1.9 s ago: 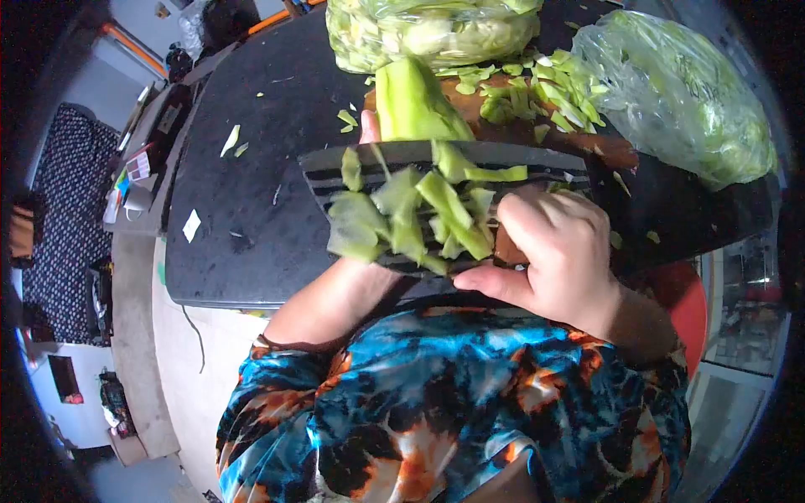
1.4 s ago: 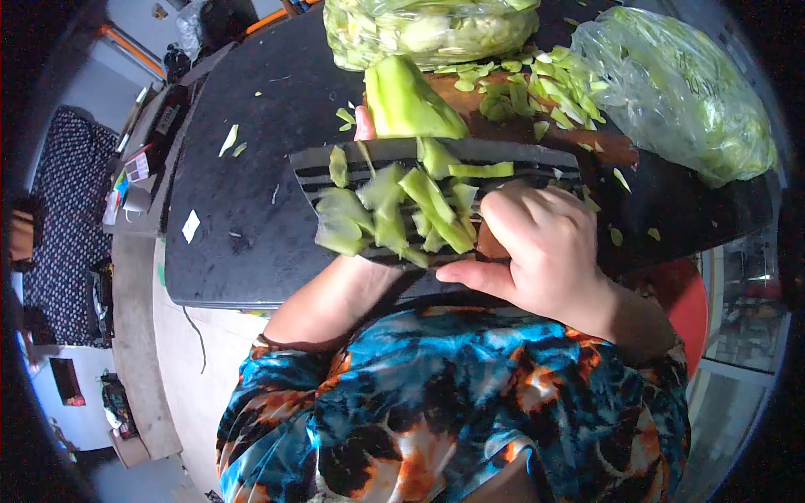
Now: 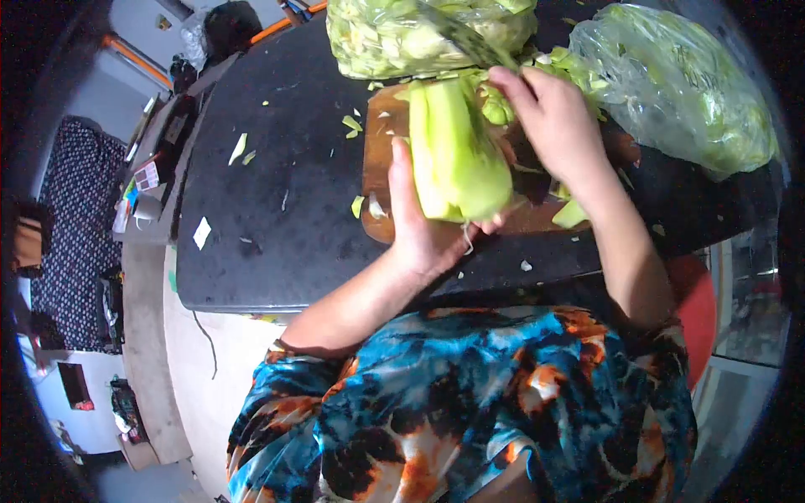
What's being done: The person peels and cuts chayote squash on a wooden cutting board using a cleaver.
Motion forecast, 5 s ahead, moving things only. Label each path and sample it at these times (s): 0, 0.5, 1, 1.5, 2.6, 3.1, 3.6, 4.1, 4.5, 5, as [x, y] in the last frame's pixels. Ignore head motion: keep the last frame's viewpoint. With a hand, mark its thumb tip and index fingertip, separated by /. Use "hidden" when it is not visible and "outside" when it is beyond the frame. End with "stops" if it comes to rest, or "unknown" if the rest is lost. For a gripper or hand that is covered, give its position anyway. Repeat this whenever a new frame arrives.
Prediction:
cleaver with black striped blade and wooden handle: [472, 44] [449, 114] [438, 185] [468, 32] [439, 193] [442, 218] [513, 69] [444, 193] [450, 153] [459, 116]
peeled pale green chayote squash: [455, 151] [416, 124] [416, 119] [452, 151] [398, 120] [406, 126] [422, 144] [416, 123] [405, 110] [410, 143]
left hand: [373, 144]/[479, 133] [368, 112]/[436, 106] [413, 171]/[434, 161] [448, 176]/[470, 144] [374, 137]/[419, 134] [376, 137]/[439, 134] [374, 153]/[441, 128] [368, 140]/[433, 138] [383, 151]/[426, 135] [367, 129]/[423, 122]
right hand: [485, 74]/[520, 100] [482, 162]/[526, 168] [456, 251]/[506, 211] [500, 72]/[516, 75] [459, 256]/[508, 219] [472, 285]/[515, 223] [529, 85]/[556, 108] [479, 265]/[524, 218] [462, 199]/[510, 174] [494, 166]/[540, 166]

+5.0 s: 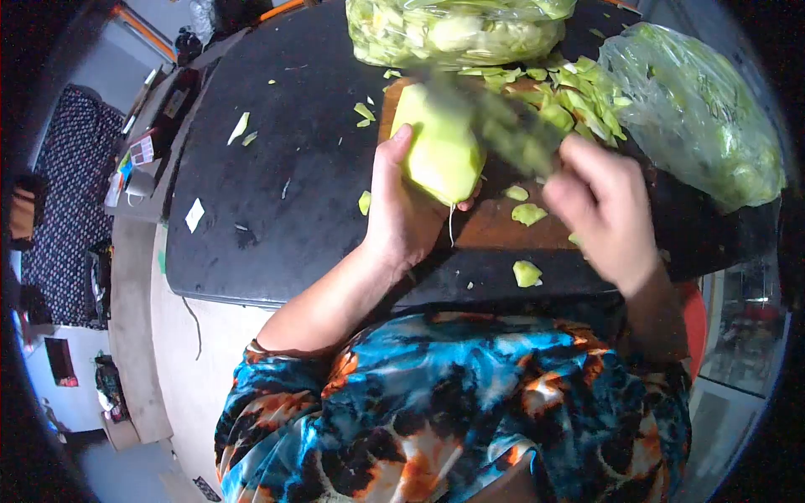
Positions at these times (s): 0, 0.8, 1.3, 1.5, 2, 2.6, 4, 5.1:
cleaver with black striped blade and wooden handle: [501, 123] [509, 126] [442, 237] [500, 85] [470, 194] [544, 78] [495, 203] [478, 243]
peeled pale green chayote squash: [438, 145] [428, 143] [426, 133] [429, 157] [433, 114] [438, 144] [469, 128] [445, 128]
left hand: [394, 124]/[453, 122] [368, 131]/[439, 115] [370, 127]/[451, 117] [362, 145]/[451, 135] [366, 140]/[440, 127] [381, 127]/[460, 129] [457, 191]/[470, 170] [392, 134]/[469, 134]
right hand: [534, 184]/[576, 189] [548, 203]/[580, 199] [462, 315]/[513, 265] [522, 135]/[550, 152] [498, 276]/[555, 247] [567, 126]/[590, 147] [529, 264]/[571, 234] [505, 318]/[556, 277]

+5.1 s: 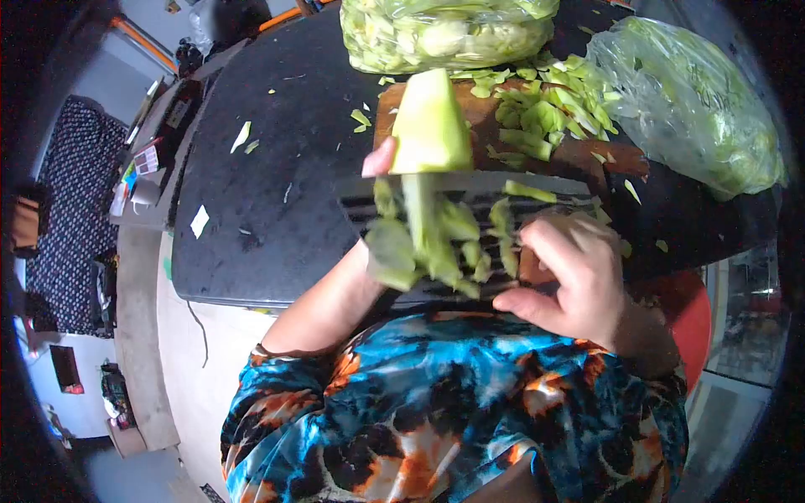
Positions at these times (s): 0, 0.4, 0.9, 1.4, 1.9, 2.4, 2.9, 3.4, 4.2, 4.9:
cleaver with black striped blade and wooden handle: [463, 233] [524, 157] [559, 147] [571, 170] [653, 152] [618, 174] [515, 256] [589, 104] [630, 190] [674, 139]
peeled pale green chayote squash: [430, 128] [438, 142] [471, 161] [510, 180] [533, 202] [524, 184] [522, 161] [500, 171] [460, 144] [460, 144]
left hand: [380, 135]/[455, 132] [459, 174]/[427, 112] [475, 191]/[453, 130] [442, 169]/[445, 129] [506, 229]/[562, 177] [517, 227]/[503, 156] [525, 213]/[519, 156] [530, 217]/[496, 133] [407, 63]/[419, 65] [420, 128]/[411, 73]
right hand: [492, 304]/[541, 264] [573, 240]/[583, 225] [600, 195]/[600, 201] [619, 215]/[624, 224] [700, 195]/[675, 220] [648, 235]/[644, 231] [538, 344]/[595, 285] [615, 137]/[631, 155] [606, 253]/[644, 219] [688, 189]/[697, 179]

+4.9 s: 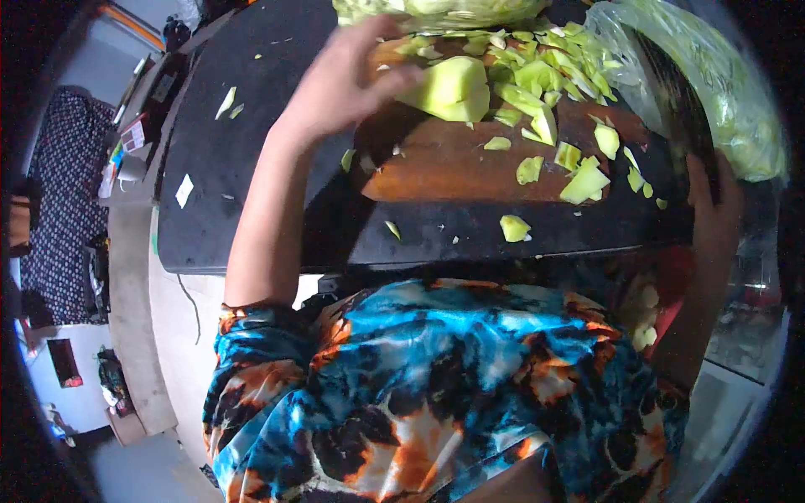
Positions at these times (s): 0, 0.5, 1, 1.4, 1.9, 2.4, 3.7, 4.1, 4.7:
cleaver with black striped blade and wooden handle: [677, 107] [580, 120] [557, 84] [548, 83] [544, 80] [568, 89] [701, 106] [583, 78] [546, 70]
peeled pale green chayote squash: [450, 89] [517, 123] [517, 117] [519, 117] [519, 118] [531, 128] [393, 66] [431, 84] [418, 72]
left hand: [408, 79]/[400, 23] [513, 142]/[511, 96] [510, 136]/[502, 108] [517, 133]/[513, 105] [515, 111]/[494, 41] [541, 116]/[568, 17] [404, 39]/[391, 21] [428, 93]/[408, 47] [436, 92]/[416, 55]
right hand: [691, 158]/[700, 151] [640, 161]/[646, 128] [611, 107]/[614, 91] [603, 103]/[610, 88] [597, 102]/[602, 84] [593, 93]/[593, 68] [743, 133]/[727, 147] [640, 91]/[622, 109] [604, 112]/[587, 79]

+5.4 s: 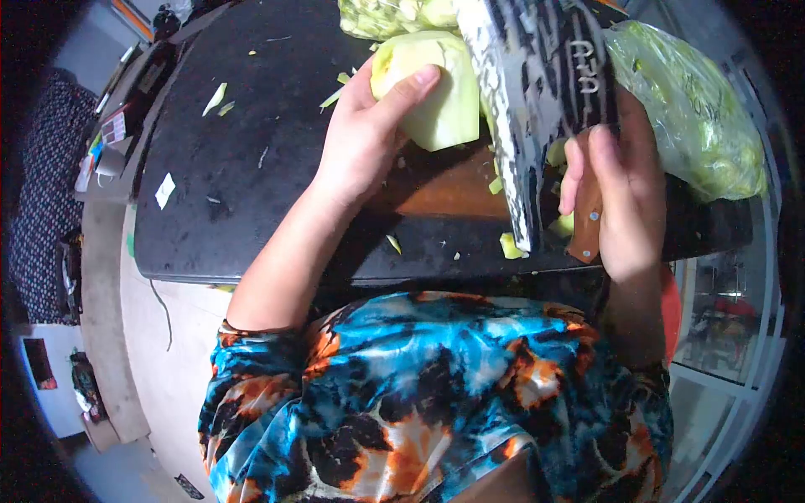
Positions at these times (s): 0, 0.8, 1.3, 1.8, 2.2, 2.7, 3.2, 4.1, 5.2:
cleaver with black striped blade and wooden handle: [541, 101] [543, 111] [542, 114] [533, 120] [525, 123] [498, 118] [492, 113] [636, 79] [496, 22]
peeled pale green chayote squash: [430, 91] [430, 114] [435, 122] [455, 145] [454, 146] [467, 165] [461, 162] [460, 113] [615, 142]
left hand: [431, 72]/[435, 55] [445, 93]/[444, 76] [456, 102]/[452, 89] [482, 130]/[473, 125] [479, 126]/[473, 118] [495, 151]/[490, 139] [487, 151]/[490, 136] [493, 104]/[480, 80] [439, 45]/outside
right hand: [601, 122]/[588, 87] [605, 121]/[578, 116] [597, 124]/[576, 121] [586, 120]/[571, 125] [574, 116]/[563, 133] [546, 121]/[527, 124] [548, 105]/[534, 124] [718, 115]/[701, 57] [601, 167]/[604, 98]

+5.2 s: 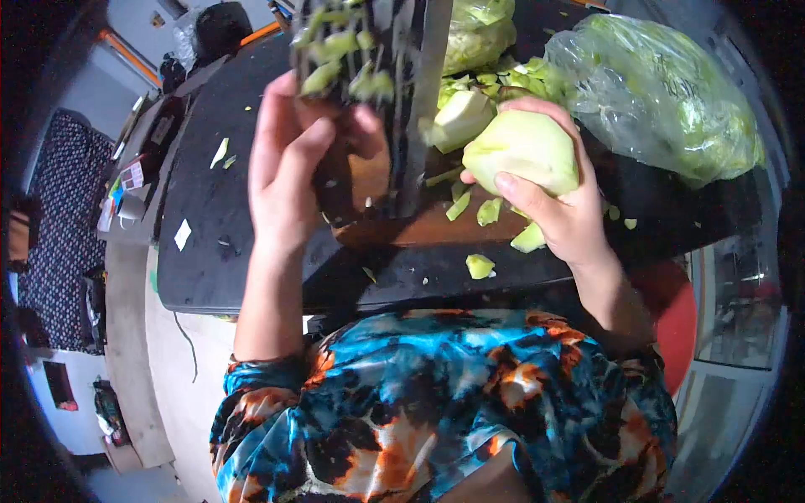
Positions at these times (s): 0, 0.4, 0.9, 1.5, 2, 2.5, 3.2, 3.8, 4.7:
cleaver with black striped blade and wooden handle: [375, 82] [441, 108] [463, 134] [467, 137] [453, 138] [460, 129] [469, 127] [465, 151] [403, 96]
peeled pale green chayote squash: [523, 153] [514, 177] [509, 191] [499, 196] [496, 193] [495, 183] [481, 137] [487, 134] [501, 113]
left hand: [327, 120]/[325, 73] [352, 164]/[348, 125] [386, 170]/[374, 149] [414, 153]/[413, 115] [423, 131]/[435, 122] [424, 117]/[441, 120] [435, 115]/[432, 117] [413, 89]/[459, 119] [360, 80]/[369, 77]
right hand: [506, 182]/[509, 111] [494, 211]/[486, 140] [479, 226]/[470, 179] [478, 197]/[466, 166] [476, 186]/[463, 161] [480, 174]/[465, 152] [463, 111]/[460, 101] [531, 74]/[458, 95] [553, 69]/[498, 65]

